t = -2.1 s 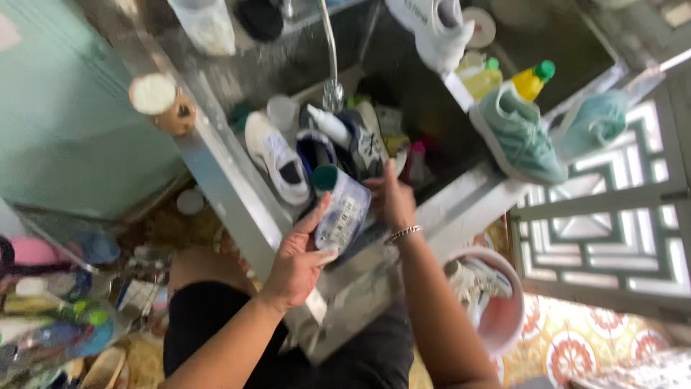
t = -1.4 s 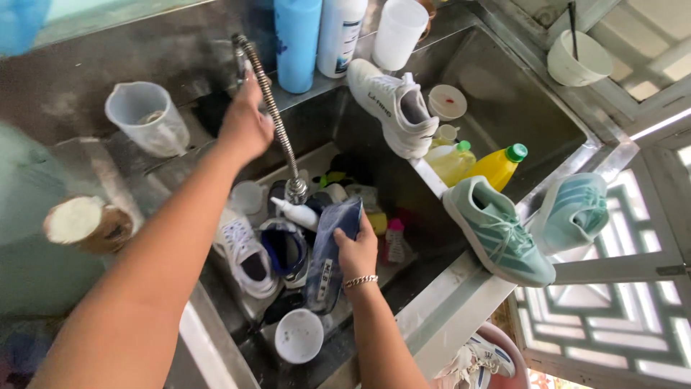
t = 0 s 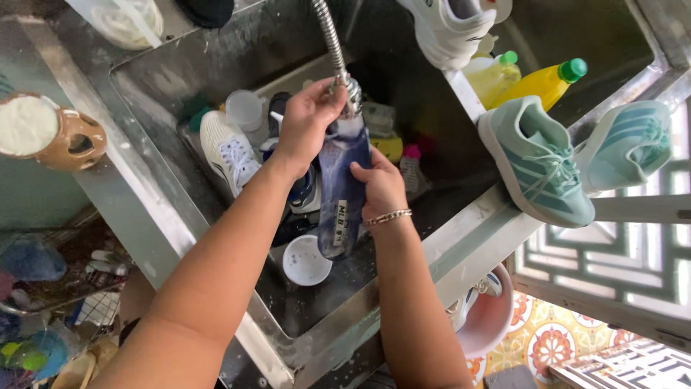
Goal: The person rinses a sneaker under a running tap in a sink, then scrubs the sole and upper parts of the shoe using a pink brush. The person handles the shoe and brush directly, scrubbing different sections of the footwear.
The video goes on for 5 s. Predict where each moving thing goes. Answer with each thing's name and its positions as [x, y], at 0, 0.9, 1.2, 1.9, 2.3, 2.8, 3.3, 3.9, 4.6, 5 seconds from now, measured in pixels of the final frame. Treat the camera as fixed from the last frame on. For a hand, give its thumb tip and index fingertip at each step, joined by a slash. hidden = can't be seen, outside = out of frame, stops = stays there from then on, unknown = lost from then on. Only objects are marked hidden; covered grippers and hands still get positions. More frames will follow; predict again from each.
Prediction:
navy insole with green underside: [343, 189] [361, 159] [351, 187] [350, 166] [366, 150] [382, 161] [377, 157] [381, 196] outside outside
gray and navy NY sneaker with black sole: [299, 178] [299, 178] [299, 178] [299, 178] [299, 178] [299, 178] [294, 164] [247, 291] [274, 342] [259, 351]
chrome flexible faucet with spray head: [347, 93] [349, 104] [347, 106] [348, 103] [345, 112] [316, 101] [316, 114] stops
left hand: [343, 89]/[351, 84] [347, 100]/[359, 89] [344, 98]/[356, 87] [348, 99]/[358, 81] [346, 106]/[355, 90] [320, 102]/[303, 91] [313, 198]/[301, 201] [310, 333]/[268, 315] outside/[304, 367] outside/[314, 366]
right hand: [351, 162]/[348, 141] [375, 137]/[372, 121] [362, 165]/[363, 131] [357, 157]/[357, 137] [380, 133]/[372, 137] [403, 131]/[400, 128] [396, 136]/[398, 131] [386, 187]/[371, 200] outside outside

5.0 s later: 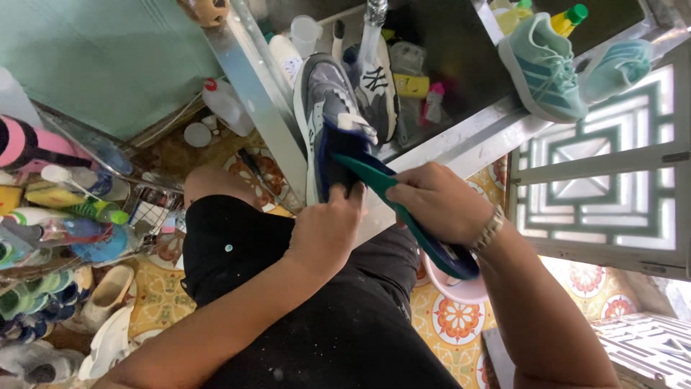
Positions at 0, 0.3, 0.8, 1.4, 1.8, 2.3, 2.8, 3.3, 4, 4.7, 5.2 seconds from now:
navy insole with green underside: [404, 211] [363, 204] [349, 188] [339, 179] [342, 171] [346, 157] [352, 140] [342, 96] [342, 113] hidden hidden
gray and navy NY sneaker with black sole: [329, 121] [327, 122] [294, 117] [322, 117] [321, 121] [343, 121] [363, 93] [353, 69] [357, 70] [356, 61] [351, 52]
left hand: [362, 211]/[355, 188] [348, 215]/[340, 197] [346, 213]/[335, 210] [359, 213]/[353, 179] [355, 214]/[323, 200] [352, 227]/[336, 191] [366, 185]/[353, 167] [341, 126]/[340, 112] [343, 78]/[339, 76] [334, 65]/[331, 53] [328, 61]/[336, 56]
right hand: [390, 190]/[398, 207] [345, 165]/[354, 175] [329, 160]/[333, 165] [336, 161]/[339, 155] [327, 152]/[324, 142] [332, 175]/[326, 155] [388, 98]/[359, 106] [366, 57]/[343, 83] [353, 75]/[355, 80] [342, 97]/[390, 66] [363, 88]/[360, 62]

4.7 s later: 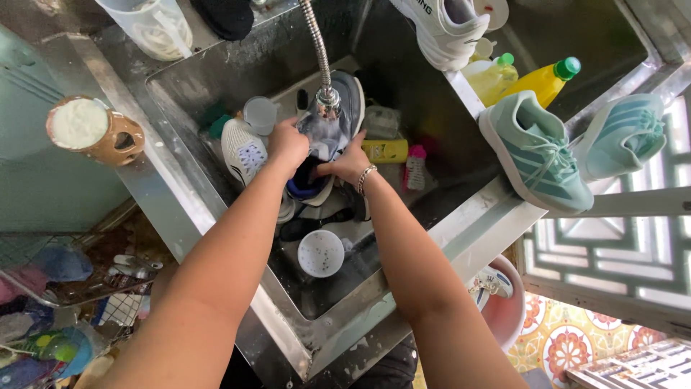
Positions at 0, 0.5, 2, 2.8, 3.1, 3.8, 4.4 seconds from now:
gray and navy NY sneaker with black sole: [326, 138] [318, 135] [325, 145] [349, 118] [353, 117] [397, 100] [382, 130]
left hand: [303, 135]/[300, 119] [295, 134]/[304, 126] [304, 137]/[305, 130] [312, 112]/[309, 130] [308, 139]/[318, 131] [333, 124]/[345, 119] [322, 121]/[323, 135]
right hand: [317, 166]/[368, 123] [338, 161]/[333, 126] [322, 138]/[334, 147] [348, 115]/[384, 117] [353, 113]/[383, 116] [398, 94]/[442, 95] [400, 130]/[435, 122]

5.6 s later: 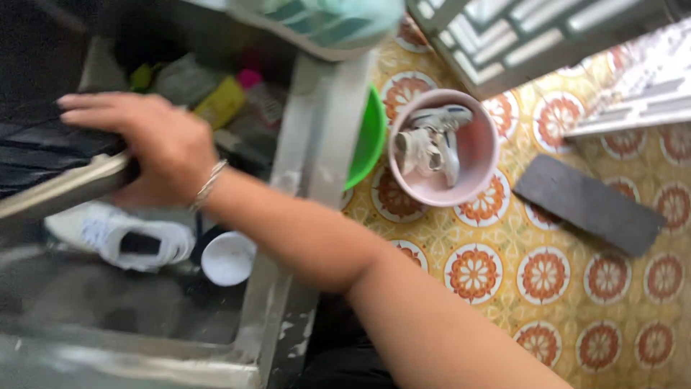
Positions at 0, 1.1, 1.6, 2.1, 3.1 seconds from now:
gray and navy NY sneaker with black sole: [59, 168] [435, 151] [355, 123] [353, 113] [351, 133]
left hand: [17, 217]/[34, 216] [344, 170]/[291, 102] [346, 170]/[308, 103] [348, 179]/[304, 112] [322, 161]/[284, 101]
right hand: [90, 183]/[74, 114] [454, 184]/[442, 183] [355, 133]/[369, 129] [350, 157]/[356, 137] [469, 239]/[434, 192]

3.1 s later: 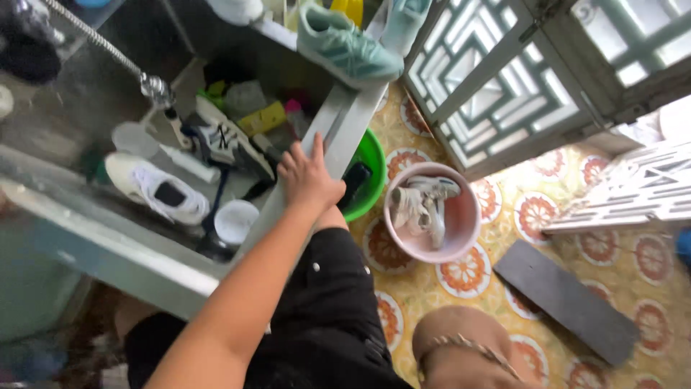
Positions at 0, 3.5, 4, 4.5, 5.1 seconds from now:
white sneaker with green trim: hidden [272, 229] [374, 184] [437, 249] [437, 249]
right hand: [426, 214]/[406, 183] [283, 242]/[272, 237] [370, 200]/[366, 194] [411, 288]/[418, 289] [369, 249]/[368, 235]

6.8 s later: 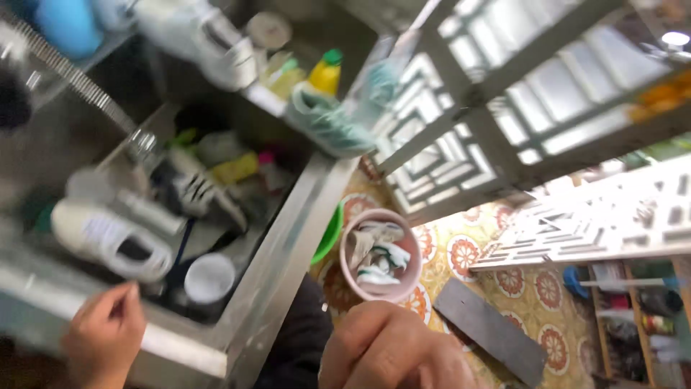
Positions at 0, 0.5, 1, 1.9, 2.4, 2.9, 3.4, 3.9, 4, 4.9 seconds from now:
gray and navy NY sneaker with black sole: [200, 191] [200, 191] [200, 191] [200, 191] [194, 196] [157, 248] [125, 261] [132, 266] [132, 264] [113, 281]
pink scrub brush: [269, 170] [269, 170] [269, 170] [269, 170] [269, 170] [269, 170] [276, 186] [281, 198] [270, 189] [225, 255]
left hand: [132, 289]/[129, 292] [152, 285]/[149, 284] [156, 278]/[155, 279] [139, 286]/[138, 285] [135, 282]/[135, 282] [190, 301]/[98, 260] [170, 296]/[89, 295] [178, 302]/[98, 300] [177, 295]/[99, 293] [165, 290]/[86, 290]

